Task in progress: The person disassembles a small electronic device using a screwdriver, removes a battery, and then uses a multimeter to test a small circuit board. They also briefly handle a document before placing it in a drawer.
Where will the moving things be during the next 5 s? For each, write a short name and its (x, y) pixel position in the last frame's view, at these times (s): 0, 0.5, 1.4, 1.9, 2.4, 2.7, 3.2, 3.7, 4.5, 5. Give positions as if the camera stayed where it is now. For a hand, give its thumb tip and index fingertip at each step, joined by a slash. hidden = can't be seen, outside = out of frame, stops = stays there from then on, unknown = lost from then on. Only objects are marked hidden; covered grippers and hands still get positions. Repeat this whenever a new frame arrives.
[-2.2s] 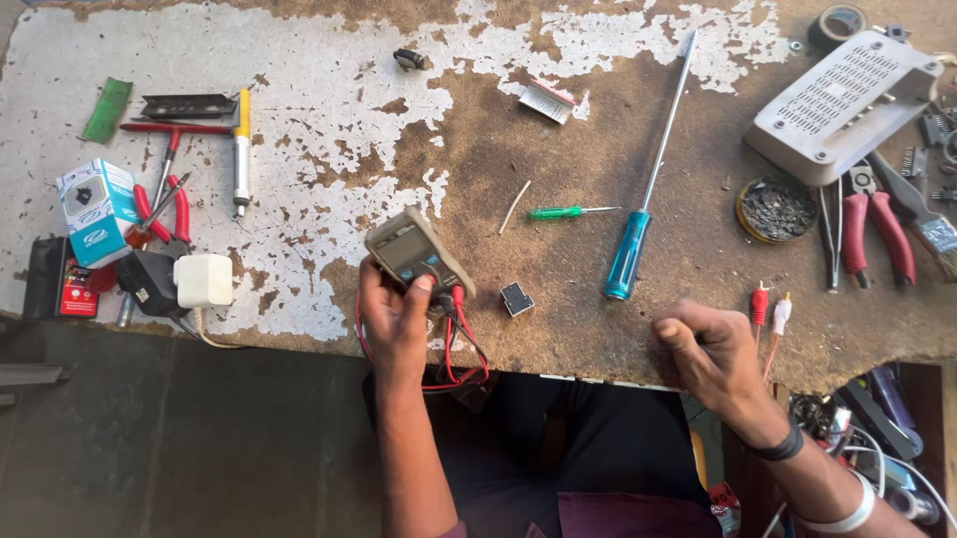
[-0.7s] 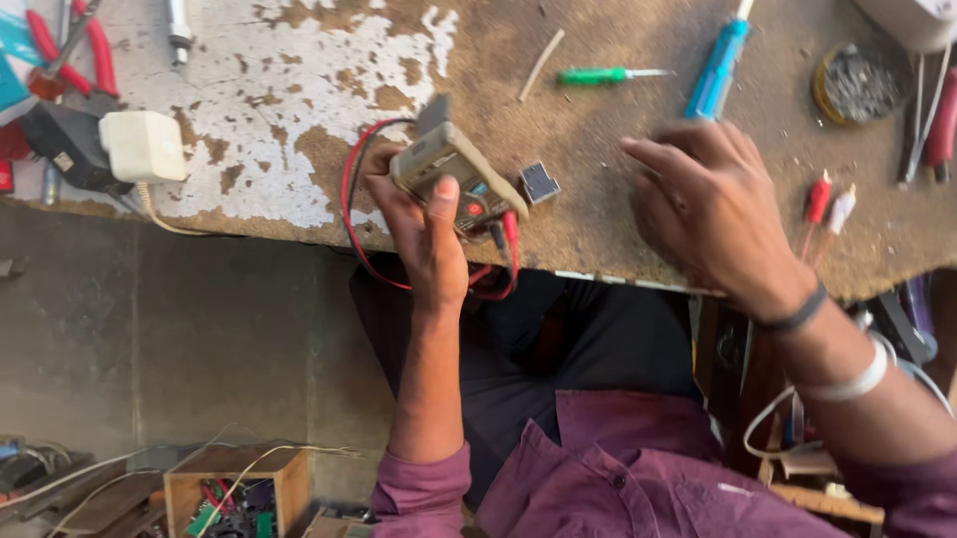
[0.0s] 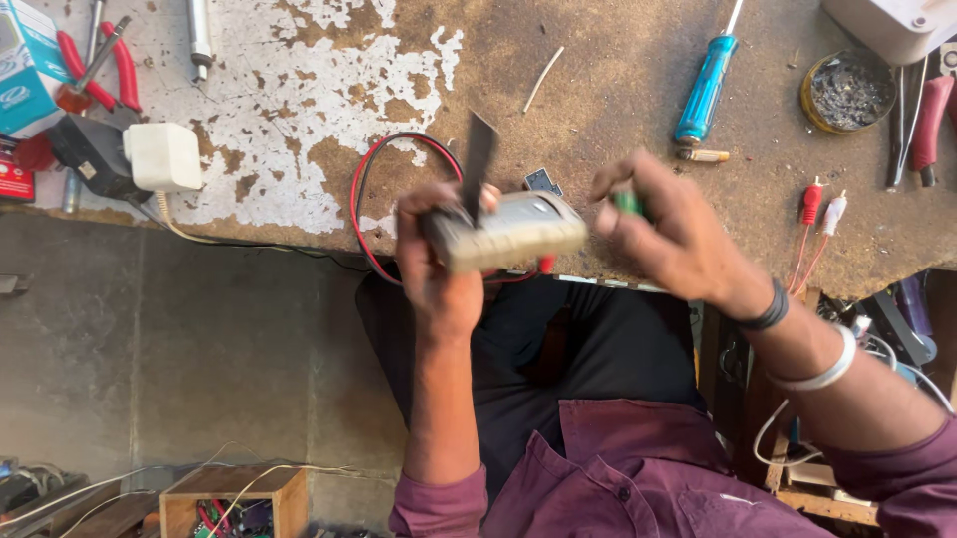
grey digital multimeter: (505, 232) (580, 253) (561, 241) stops
small green screwdriver: (627, 202) (656, 244) (674, 173) (648, 190) (642, 199) (640, 202) (638, 212) (643, 212) (649, 191) (639, 200)
grey battery cover: (516, 214) (602, 258) (571, 232) stops
red and black test leads: (368, 164) (378, 170) (379, 162) (381, 155) (380, 153) (380, 153) (381, 147) (376, 149) stops
left hand: (465, 235)/(452, 204) (531, 242)/(546, 203) (537, 199)/(517, 160) (536, 203)/(524, 178) stops
right hand: (613, 223)/(606, 201) (599, 294)/(630, 228) (690, 163)/(664, 124) (658, 177)/(662, 134) (657, 189)/(671, 124) (662, 192)/(673, 158) (661, 206)/(675, 171) (682, 193)/(666, 175) (620, 202)/(641, 196) (610, 228)/(613, 206)

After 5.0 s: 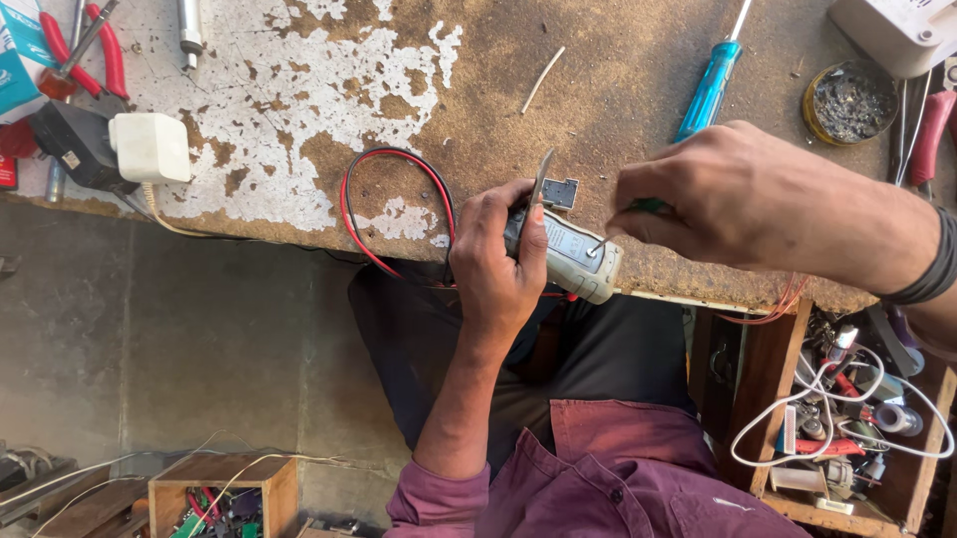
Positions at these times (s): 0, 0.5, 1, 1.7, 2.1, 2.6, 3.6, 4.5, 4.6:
small green screwdriver: (640, 209) (651, 204) (709, 179) (612, 232) (640, 166) (630, 252) (637, 178) (589, 168) (584, 166)
grey battery cover: (571, 242) (572, 240) (572, 240) (567, 234) (571, 237) (565, 235) (520, 181) stops
tiny cover screw: (591, 251) (591, 248) (591, 247) hidden hidden (627, 161) stops
red and black test leads: (374, 155) (376, 152) (375, 158) (375, 159) (376, 157) (369, 160) (366, 194) (376, 216) (376, 213)
left hand: (541, 208)/(527, 185) (541, 207)/(527, 184) (539, 205)/(526, 184) (535, 203)/(524, 182) (527, 203)/(524, 187) (524, 203)/(520, 183) (513, 199)/(511, 178) stops
right hand: (610, 239)/(614, 215) (636, 222)/(653, 203) (671, 209)/(677, 176) (625, 248)/(594, 228) (635, 175)/(641, 152) (596, 281)/(594, 233) (630, 186)/(619, 182) (573, 176)/(571, 187) (566, 176)/(563, 187)

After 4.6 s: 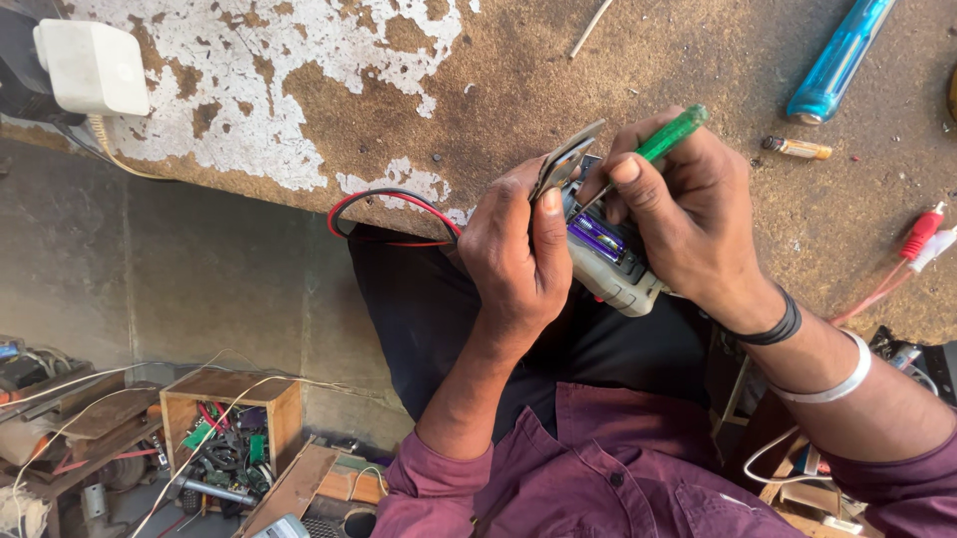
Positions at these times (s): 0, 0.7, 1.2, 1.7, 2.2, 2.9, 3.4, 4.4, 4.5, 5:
small green screwdriver: (649, 152) (630, 122) (700, 130) (669, 197) (906, 164) (786, 187) (695, 154) (660, 169) (666, 163) (658, 245)
grey battery cover: (565, 166) (561, 154) (557, 157) (551, 158) (558, 156) (561, 147) stops
purple battery: (595, 242) (593, 237) (593, 235) (597, 231) (725, 204) (917, 162) stops
gold battery: (797, 148) (797, 148) (797, 148) (797, 148) (797, 148) (695, 222) (602, 211) (593, 231) stops
right hand: (623, 166)/(615, 173) (604, 129)/(600, 154) (674, 142)/(658, 105) (609, 249)/(652, 221) (828, 162)/(857, 157) (718, 247)/(744, 210) (618, 211)/(670, 165) (585, 214)/(635, 170) (588, 216)/(637, 169) (612, 263)/(612, 237)

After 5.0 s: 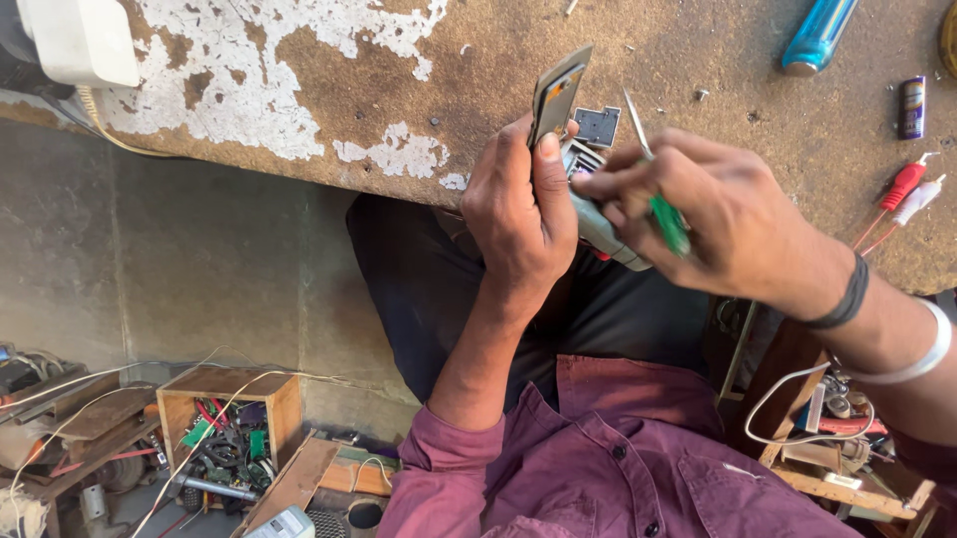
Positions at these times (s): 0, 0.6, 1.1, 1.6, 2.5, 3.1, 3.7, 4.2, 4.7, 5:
small green screwdriver: (659, 197) (672, 94) (664, 118) (700, 92) (737, 134) (711, 231) (696, 231) (665, 219) (681, 204) (697, 182)
grey battery cover: (558, 102) (564, 104) (555, 104) (580, 129) (616, 184) hidden hidden hidden (633, 231) (596, 232)
gold battery: (596, 191) (593, 194) (590, 194) (592, 197) (586, 217) hidden hidden hidden hidden hidden
small black relay: (595, 126) (595, 126) (595, 126) (595, 126) (595, 126) (600, 126) (596, 138) (598, 139) (604, 152) (604, 152)
left hand: (550, 138)/(550, 110) (551, 137)/(554, 107) (544, 139)/(545, 100) (539, 152)/(538, 98) (535, 190)/(555, 112) (648, 228)/(584, 149) (638, 277)/(569, 179) (628, 270)/(572, 178) (588, 216)/(575, 178) (584, 186)/(588, 149)
right hand: (613, 220)/(613, 190) (610, 93)/(656, 91) (584, 119)/(627, 120) (596, 128)/(645, 107) (652, 188)/(671, 170) (652, 234)/(655, 227) (635, 258)/(639, 223) (632, 248)/(612, 209) (610, 233)/(648, 192) (609, 226)/(665, 181)

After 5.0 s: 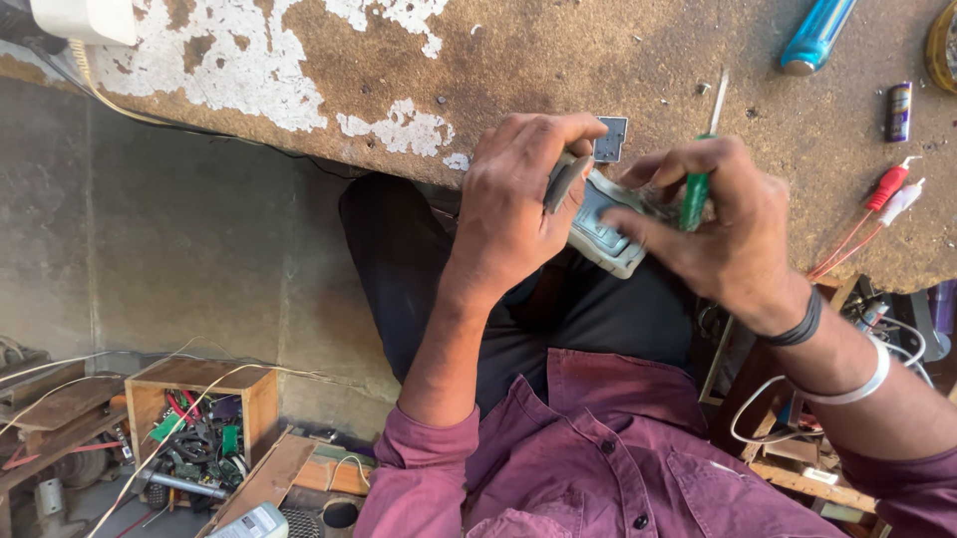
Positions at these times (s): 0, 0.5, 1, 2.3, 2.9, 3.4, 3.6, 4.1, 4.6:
small green screwdriver: (700, 172) (771, 97) (703, 215) (673, 266) (777, 230) (713, 240) (695, 246) (667, 244) (668, 234)
tiny cover screw: (701, 88) (701, 87) hidden hidden (615, 237) stops
right hand: (611, 214)/(669, 170) (723, 90)/(758, 83) (628, 244)/(665, 233) (607, 275)/(647, 277) (744, 247)/(738, 197) (701, 272)/(752, 196) (687, 261)/(717, 221) (669, 253)/(680, 232) (660, 257)/(665, 211)

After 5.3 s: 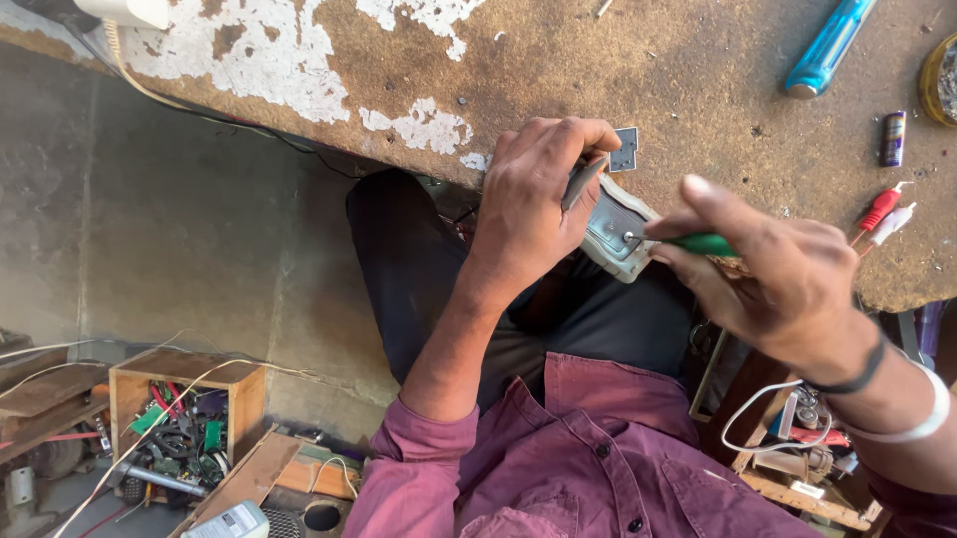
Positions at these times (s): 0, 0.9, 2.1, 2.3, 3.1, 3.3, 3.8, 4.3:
grey digital multimeter: (606, 226) (605, 226) (617, 211) (620, 218) (471, 151) outside outside outside
small green screwdriver: (691, 244) (654, 258) (768, 135) stops
grey battery cover: (610, 226) (607, 226) (635, 214) (639, 222) hidden hidden hidden hidden
tiny cover screw: (628, 236) (626, 238) (651, 224) (657, 231) hidden hidden hidden hidden
red and black test leads: hidden hidden hidden hidden (540, 256) (490, 236) (578, 211) (659, 228)
left hand: (608, 174)/(609, 140) (604, 172)/(608, 140) (617, 142)/(620, 124) (635, 158)/(619, 119) (497, 200)/(462, 150) (399, 26)/outside (441, 124)/(403, 98) (425, 429)/(525, 411)
right hand: (668, 260)/(701, 190) (666, 274)/(669, 217) (627, 290)/(670, 176) (622, 286)/(658, 181) (562, 312)/(528, 247) (536, 355)/(527, 336) (559, 312)/(540, 321) (583, 426)/(541, 366)

